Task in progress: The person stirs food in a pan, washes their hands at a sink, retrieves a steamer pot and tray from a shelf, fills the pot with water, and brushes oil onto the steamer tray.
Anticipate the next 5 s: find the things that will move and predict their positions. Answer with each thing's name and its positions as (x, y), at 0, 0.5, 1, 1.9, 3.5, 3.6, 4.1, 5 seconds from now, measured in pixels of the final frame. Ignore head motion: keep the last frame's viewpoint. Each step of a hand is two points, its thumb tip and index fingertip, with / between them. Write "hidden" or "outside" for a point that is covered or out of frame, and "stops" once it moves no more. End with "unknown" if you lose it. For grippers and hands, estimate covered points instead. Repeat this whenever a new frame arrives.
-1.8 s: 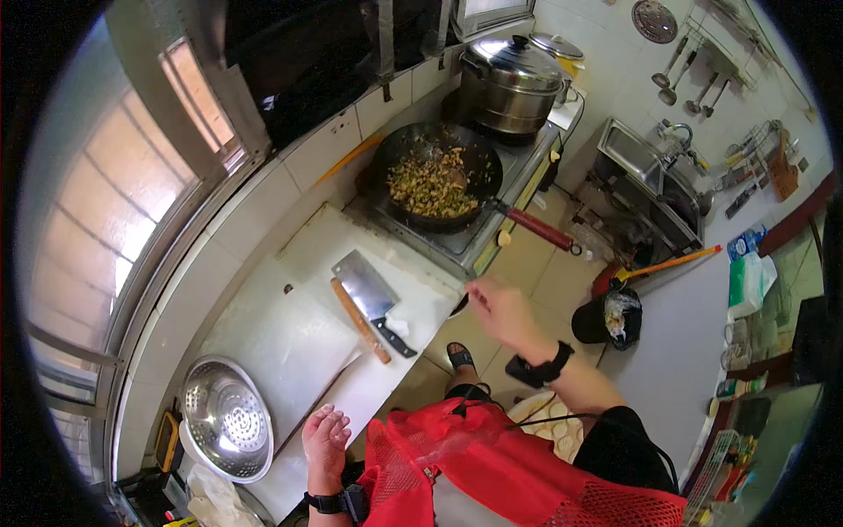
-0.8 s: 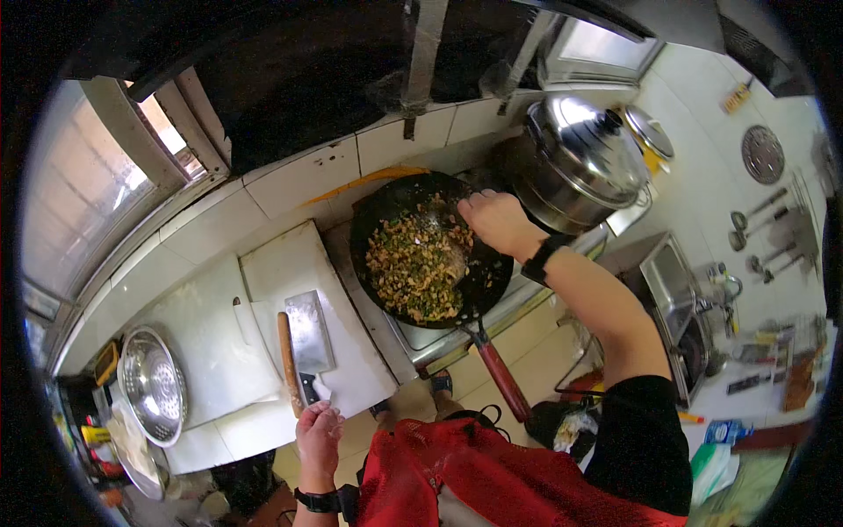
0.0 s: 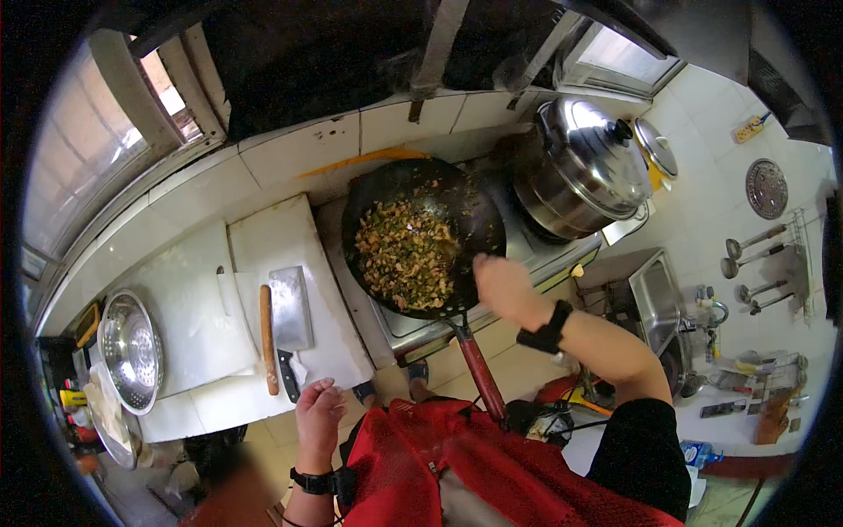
metal spoon: (457, 250) (460, 211) (425, 239) (435, 248) hidden hidden hidden hidden
left hand: (333, 390)/(331, 384) (314, 395)/(312, 389) (309, 403)/(306, 397) (303, 397)/(309, 389) (554, 355)/(554, 351) (591, 341)/(589, 337) (659, 313)/(660, 312) (655, 298)/(652, 309)
right hand: (487, 281)/(490, 274) (483, 230)/(485, 228) (449, 255)/(439, 247) (463, 273)/(458, 271) (655, 377)/(658, 366) (657, 375)/(662, 364) (671, 325)/(675, 319) (668, 305)/(662, 302)

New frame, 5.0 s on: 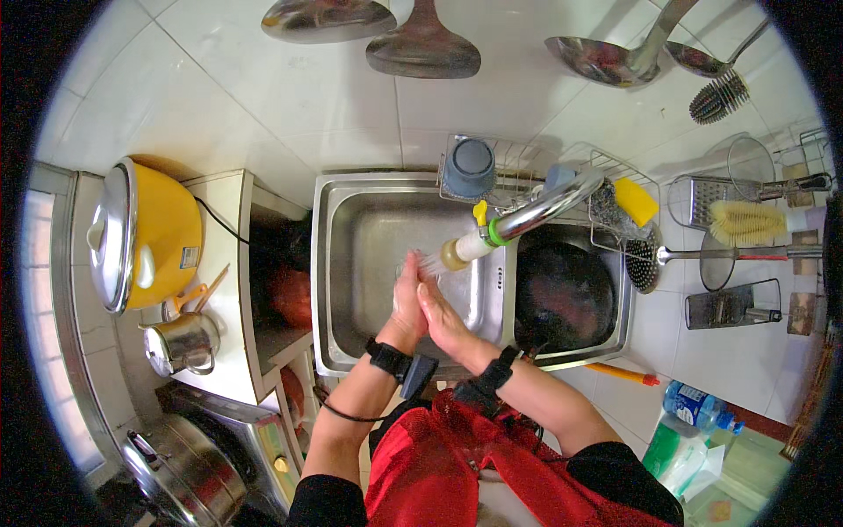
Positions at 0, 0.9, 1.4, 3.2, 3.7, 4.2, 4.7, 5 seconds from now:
left hand: (409, 260)/(432, 261) (413, 266)/(447, 261) (445, 300)/(445, 281) (418, 252)/(445, 259) (428, 265)/(438, 262) (418, 254)/(432, 259) (410, 254)/(420, 252) (421, 278)/(429, 271)
right hand: (427, 280)/(420, 265) (435, 258)/(430, 256) (447, 260)/(435, 268) (421, 265)/(419, 277) (421, 277)/(420, 282) (414, 279)/(408, 272) (433, 283)/(431, 276) (449, 277)/(444, 266)

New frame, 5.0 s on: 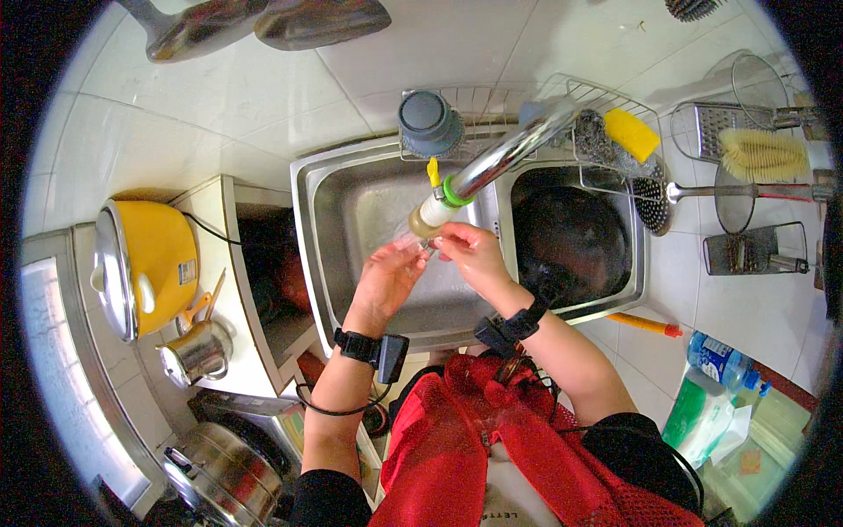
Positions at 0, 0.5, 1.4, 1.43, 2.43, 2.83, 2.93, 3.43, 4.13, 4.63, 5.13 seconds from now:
left hand: (408, 247)/(416, 238) (412, 255)/(418, 245) (376, 224)/(415, 210) (374, 224)/(414, 207) (358, 224)/(409, 205) (378, 237)/(421, 222) (379, 238)/(423, 224) (386, 241)/(423, 233) (401, 240)/(428, 227) (412, 234)/(424, 241) (397, 223)/(408, 237)
right hand: (438, 242)/(432, 230) (430, 254)/(425, 250) (425, 244)/(417, 251) (424, 245)/(416, 252) (422, 249)/(414, 253) (422, 231)/(416, 242) (420, 235)/(415, 236) (417, 229)/(413, 225) (421, 216)/(418, 223) (415, 261)/(410, 250) (408, 272)/(401, 254)

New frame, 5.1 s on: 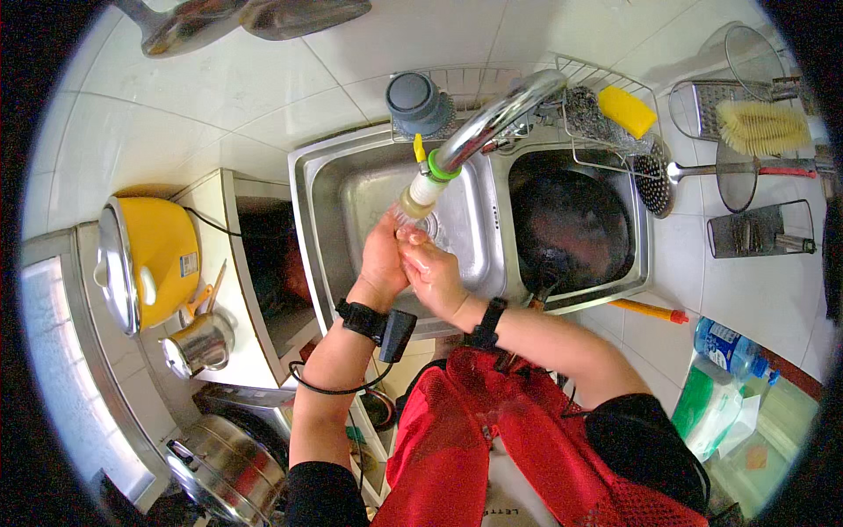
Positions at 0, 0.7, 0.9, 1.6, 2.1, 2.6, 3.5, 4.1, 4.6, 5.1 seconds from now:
left hand: (395, 208)/(406, 222) (401, 221)/(414, 222) (411, 235)/(413, 234) (413, 228)/(419, 220) (412, 225)/(417, 214) (409, 228)/(413, 219) (415, 232)/(410, 214) (413, 230)/(409, 209) (413, 228)/(409, 214) (420, 236)/(411, 225)
right hand: (406, 257)/(399, 239) (417, 254)/(410, 236) (434, 261)/(418, 249) (430, 230)/(423, 226) (426, 231)/(419, 226) (431, 234)/(421, 227) (428, 227)/(420, 222) (426, 227)/(417, 219) (426, 226)/(422, 227) (456, 191)/(423, 199)

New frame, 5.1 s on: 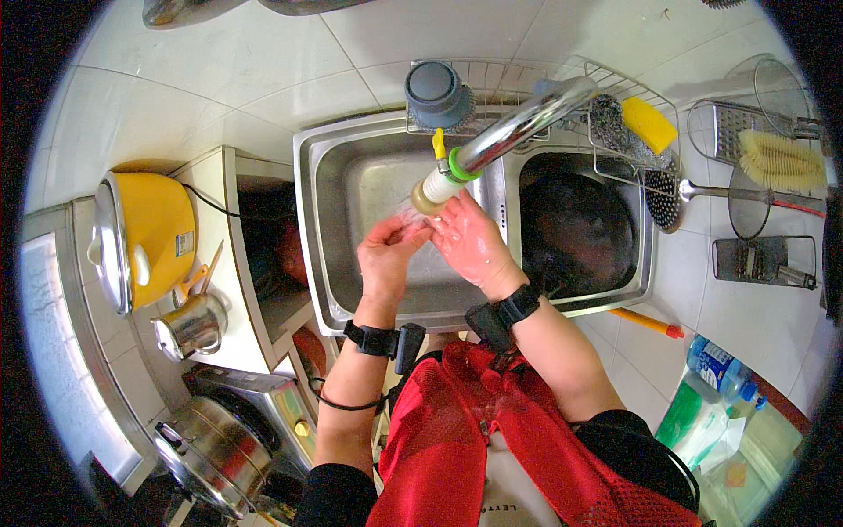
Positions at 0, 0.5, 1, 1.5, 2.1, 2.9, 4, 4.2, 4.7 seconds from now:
white paper tissue: (722, 443) (722, 443) (722, 443) (722, 443) (722, 443) (722, 443) (602, 440) (589, 475) (579, 482)
left hand: (425, 230)/(416, 218) (438, 237)/(438, 225) (432, 227)/(432, 211) (427, 220)/(433, 213) (433, 216)/(437, 208) (430, 238)/(425, 221) (624, 448)/(613, 445) (616, 461)/(604, 462) (587, 466)/(574, 468)
right hand: (466, 188)/(430, 192) (462, 187)/(423, 187) (441, 199)/(410, 199) (430, 206)/(412, 209) (440, 187)/(431, 200) (552, 330)/(565, 310) (608, 422)/(610, 416) (600, 472)/(601, 469) (577, 483)/(580, 464)

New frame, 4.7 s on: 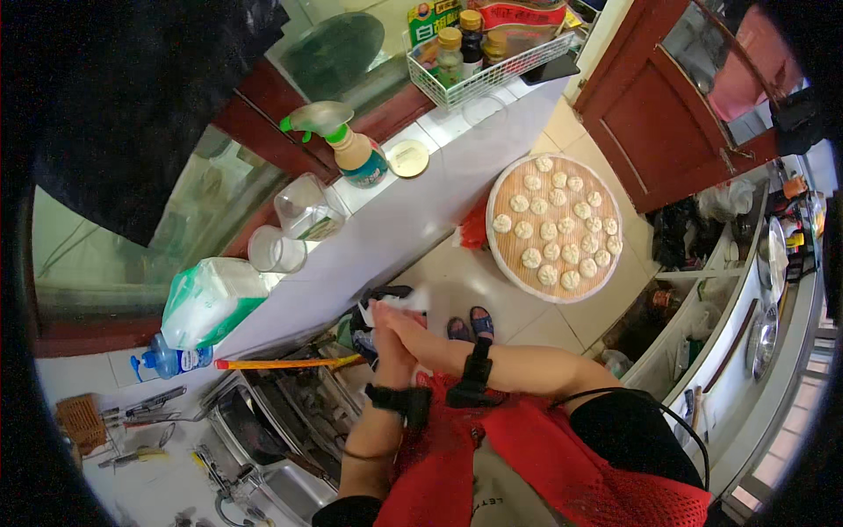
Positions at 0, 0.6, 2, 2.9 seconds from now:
white paper tissue: (385, 316) (394, 335) (631, 260) hidden
red wooden door with glass panes: (698, 103) (698, 103) (736, 99) hidden
left hand: (371, 308)/(400, 300) (373, 318)/(367, 319) (679, 210)/(670, 208) (668, 178)/(658, 173)
right hand: (391, 312)/(381, 311) (611, 220)/(566, 224) (751, 164)/(758, 157) unknown

